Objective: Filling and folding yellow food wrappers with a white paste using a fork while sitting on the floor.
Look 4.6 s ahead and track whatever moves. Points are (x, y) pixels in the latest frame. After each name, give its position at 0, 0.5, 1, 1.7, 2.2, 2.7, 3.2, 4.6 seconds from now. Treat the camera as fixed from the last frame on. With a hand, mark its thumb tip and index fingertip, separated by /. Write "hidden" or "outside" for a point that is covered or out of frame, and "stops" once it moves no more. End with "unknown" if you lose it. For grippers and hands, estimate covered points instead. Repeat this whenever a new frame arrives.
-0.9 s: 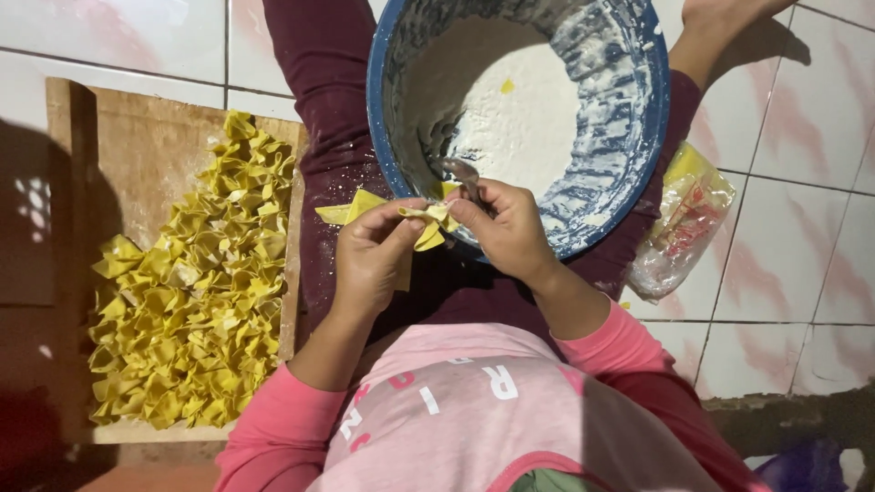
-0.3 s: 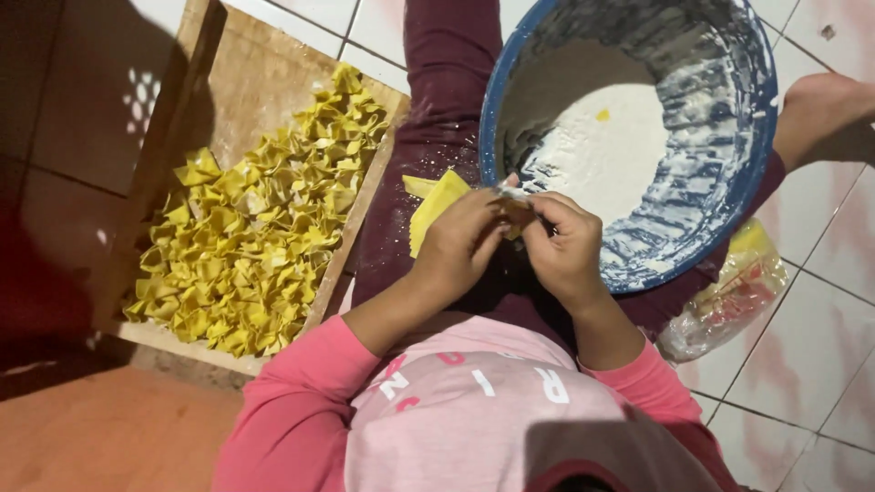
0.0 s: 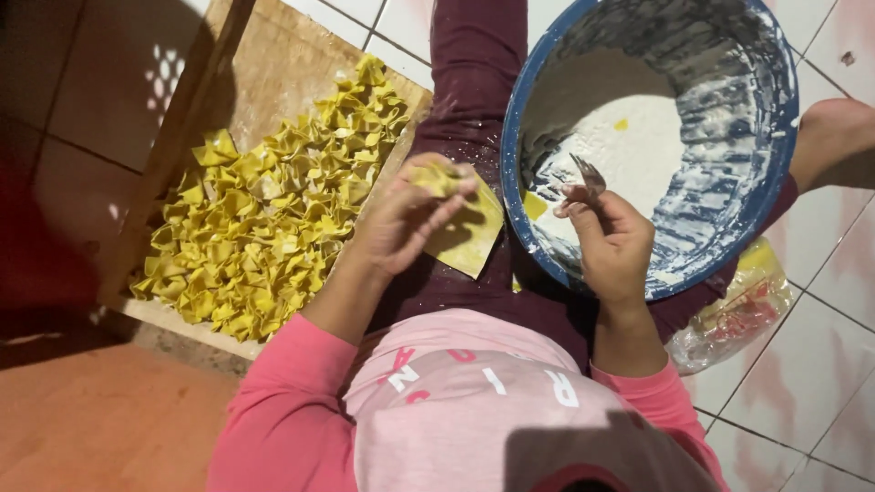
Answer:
metal fork: (588, 178) (567, 185) (562, 188) (613, 186) (572, 171) (591, 168) (550, 186) (548, 219)
yellow food wrapper: (440, 179) (331, 156) (229, 131) (251, 164) stops
yellow food wrapper: (468, 235) (468, 235) (468, 235) (468, 235) (475, 220) (447, 205) (494, 187) (509, 224)
left hand: (436, 184)/(444, 161) (333, 151)/(332, 149) (240, 134)/(226, 122) (452, 254)/(461, 243) (476, 262)/(476, 258) (411, 183)/(429, 182) (467, 171)/(482, 167) (508, 224)/(522, 202)
right hand: (574, 204)/(563, 200) (554, 208)/(546, 221) (557, 210)/(549, 218) (635, 203)/(629, 204) (594, 188)/(584, 190) (614, 184)/(608, 184) (570, 212)/(565, 193) (557, 213)/(551, 213)

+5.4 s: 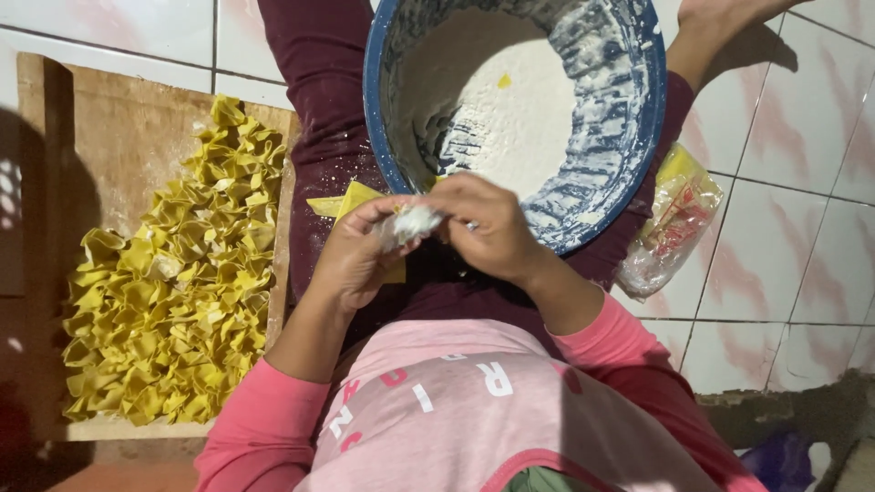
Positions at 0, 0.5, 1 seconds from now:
metal fork: (417, 221) (441, 191) (417, 203)
yellow food wrapper: (407, 227) (424, 215) hidden
left hand: (406, 222)/(407, 203) (415, 220)/(412, 202) (424, 219)/(425, 205)
right hand: (442, 211)/(421, 204) (443, 207)/(443, 211) (436, 201)/(426, 197)

